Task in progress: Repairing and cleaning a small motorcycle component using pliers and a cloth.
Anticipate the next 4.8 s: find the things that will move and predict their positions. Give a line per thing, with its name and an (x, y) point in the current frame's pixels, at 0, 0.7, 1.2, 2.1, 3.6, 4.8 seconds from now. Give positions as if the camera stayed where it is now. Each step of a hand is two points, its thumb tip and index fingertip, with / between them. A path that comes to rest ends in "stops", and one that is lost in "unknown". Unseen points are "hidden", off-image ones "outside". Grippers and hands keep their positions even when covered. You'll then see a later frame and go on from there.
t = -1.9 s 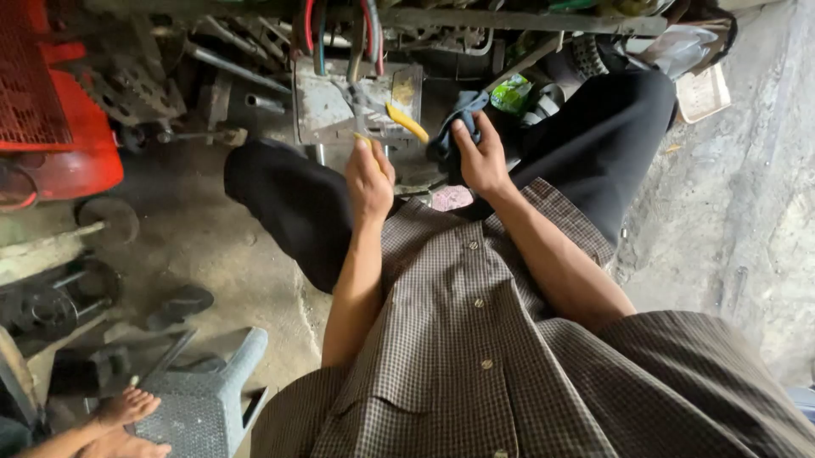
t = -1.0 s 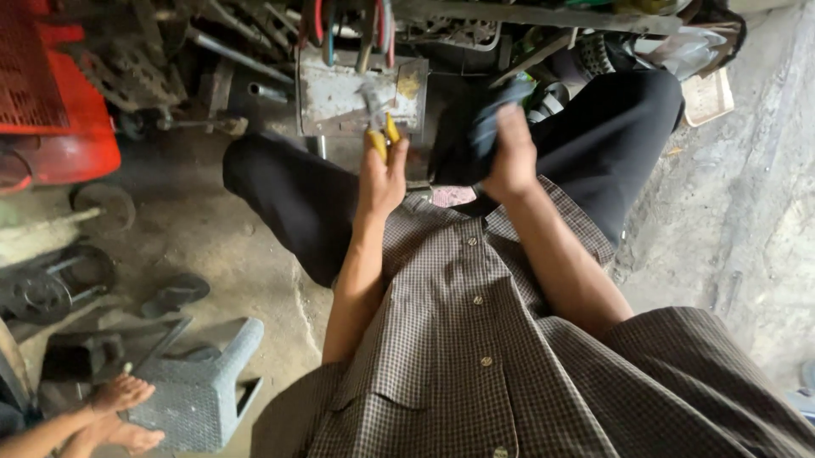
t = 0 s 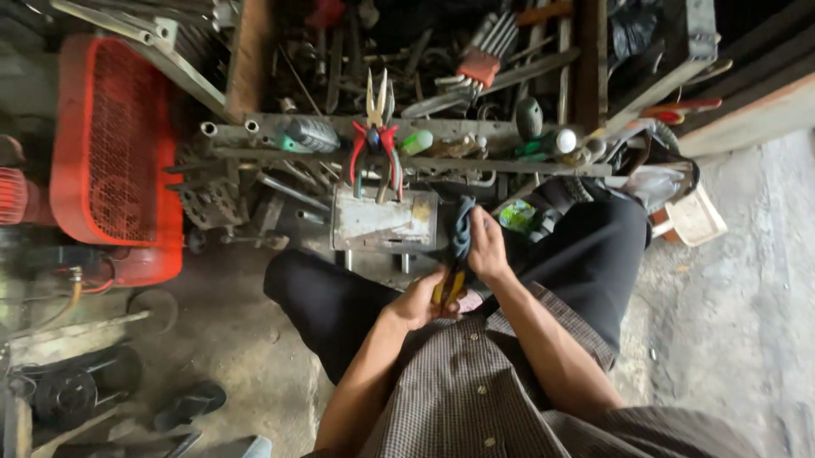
yellow-handled pliers: (451, 282) (425, 263) (434, 255) (428, 253) (413, 251) (418, 259)
dark blue cloth: (461, 232) (433, 236) (479, 214) (477, 203) (452, 257) (441, 224)
left hand: (442, 265)/(462, 280) (429, 268)/(425, 274) (426, 261)/(433, 270) (414, 260)/(430, 273) (416, 267)/(410, 250) (407, 258)/(404, 254)
right hand: (480, 208)/(465, 220) (440, 237)/(446, 230) (495, 202)/(496, 208) (477, 204)/(481, 198) (446, 217)/(439, 234) (462, 217)/(468, 213)

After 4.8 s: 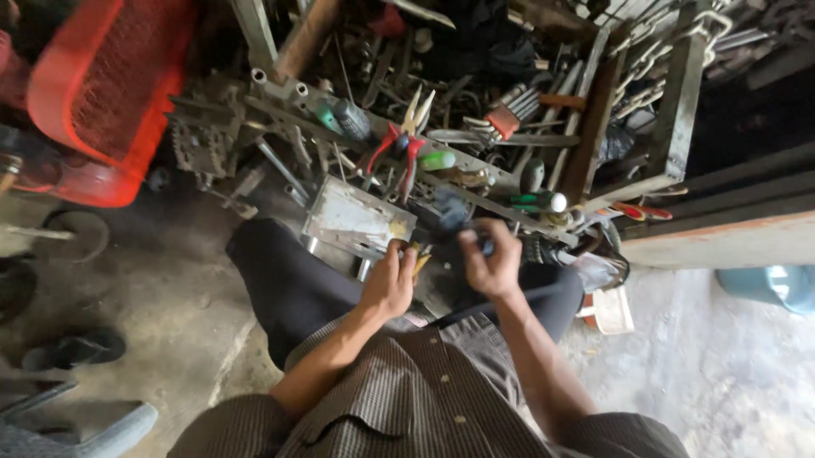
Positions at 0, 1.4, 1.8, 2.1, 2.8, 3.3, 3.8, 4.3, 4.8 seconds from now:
yellow-handled pliers: (419, 254) (410, 268) (396, 249) (404, 277) (408, 274) (415, 296) (408, 276) (406, 271) (415, 260)
dark blue cloth: (456, 226) (448, 270) (448, 247) (425, 259) (441, 236) (449, 245) (473, 244) (429, 268) (437, 291)
left hand: (413, 249)/(404, 248) (405, 272)/(398, 272) (375, 246)/(386, 255) (397, 253)/(399, 252) (390, 256)/(406, 268) (408, 278)/(418, 298) (414, 284)/(421, 289) (412, 275)/(402, 285) (404, 250)/(401, 257)
right hand: (476, 226)/(482, 223) (453, 261)/(451, 243) (468, 252)/(466, 233) (437, 245)/(427, 237) (454, 233)/(448, 222) (467, 220)/(458, 222) (527, 215)/(478, 200) (435, 252)/(427, 246) (440, 236)/(418, 257)

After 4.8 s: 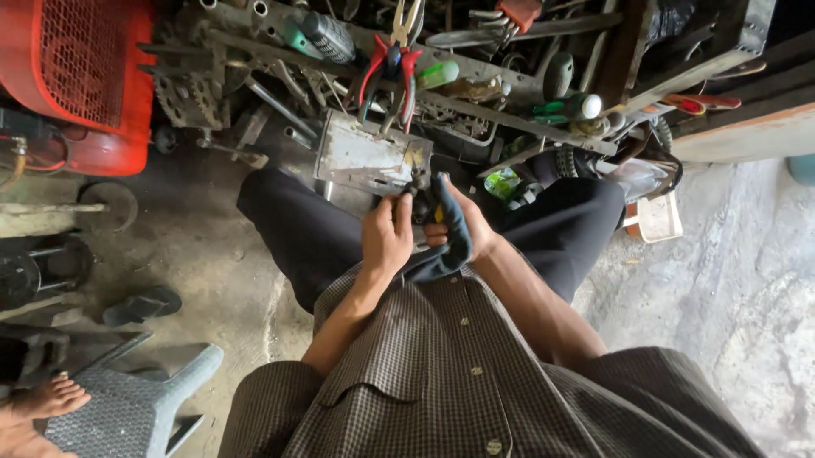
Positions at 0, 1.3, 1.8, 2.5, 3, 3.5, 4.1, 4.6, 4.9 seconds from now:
yellow-handled pliers: (422, 206) (412, 181) (402, 184) (429, 183) (376, 66) (388, 60) (390, 60) (372, 58) (372, 58)
dark blue cloth: (448, 237) (431, 200) (488, 195) (438, 224) (470, 204) (463, 202) (459, 201) (454, 203) (450, 202)
left hand: (408, 197)/(406, 204) (411, 190)/(414, 208) (386, 186)/(392, 202) (398, 191)/(405, 206) (343, 93)/(353, 112) (363, 61)/(353, 71) (376, 78)/(349, 81) (369, 103)/(330, 93) (478, 246)/(489, 212)
right hand: (447, 176)/(424, 203) (424, 206)/(445, 196) (512, 176)/(501, 170) (454, 182)/(440, 189) (469, 195)/(467, 197) (463, 194)/(460, 198) (461, 191)/(458, 196) (456, 192)/(453, 197) (452, 196)/(451, 198)

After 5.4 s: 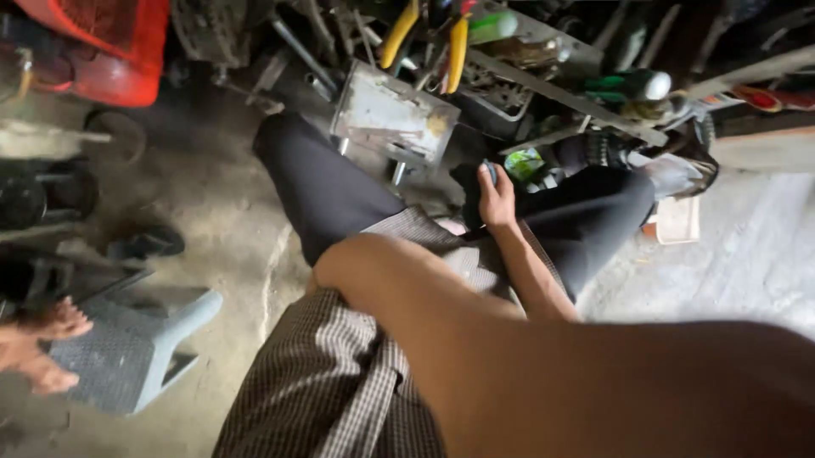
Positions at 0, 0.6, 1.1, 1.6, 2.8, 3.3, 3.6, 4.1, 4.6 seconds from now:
dark blue cloth: (474, 184) (485, 198) (481, 195) (480, 191) (482, 170) (464, 188) (476, 186) (475, 182) (483, 179)
left hand: (611, 375)/(688, 279) (372, 232)/(392, 187) (371, 284)/(390, 244) (382, 301)/(402, 265) (384, 333)/(416, 303) (708, 415)/outside (720, 438)/outside (471, 194)/(464, 173) (466, 180)/(463, 174)
right hand: (483, 172)/(480, 179) (488, 179)/(485, 184) (487, 174)/(483, 177) (487, 171)/(485, 173) (485, 164)/(482, 169) (468, 175)/(466, 177) (475, 171)/(476, 166) (482, 216)/(493, 156) (480, 210)/(503, 154)

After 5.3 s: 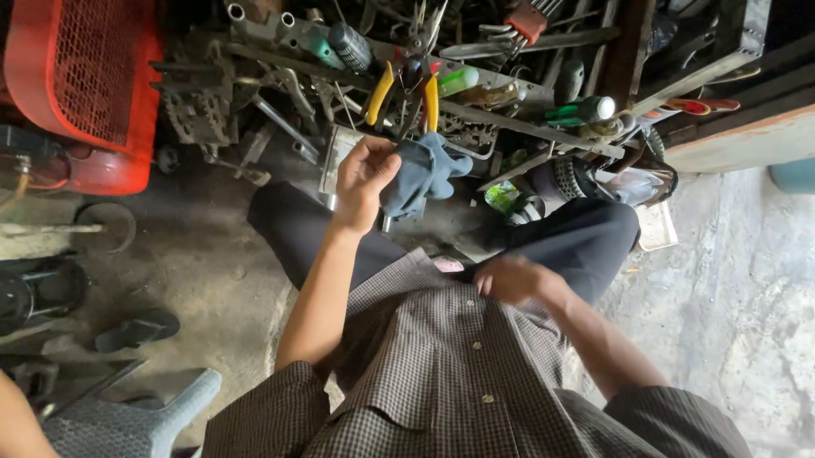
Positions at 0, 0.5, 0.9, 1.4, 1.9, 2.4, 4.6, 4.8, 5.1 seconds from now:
dark blue cloth: (420, 174) (424, 184) (437, 181) (461, 202) (508, 141) (543, 171) hidden (726, 221) (650, 168)
left hand: (397, 161)/(393, 157) (404, 168)/(399, 165) (427, 180)/(420, 176) (467, 195)/(468, 147) (423, 186)/(445, 169) (563, 62)/(586, 50) unknown
right hand: (483, 285)/(482, 275) (488, 305)/(469, 288) (454, 208)/(461, 180) (490, 169)/(489, 156) (572, 88)/(586, 78) (608, 225)/(604, 202) unknown

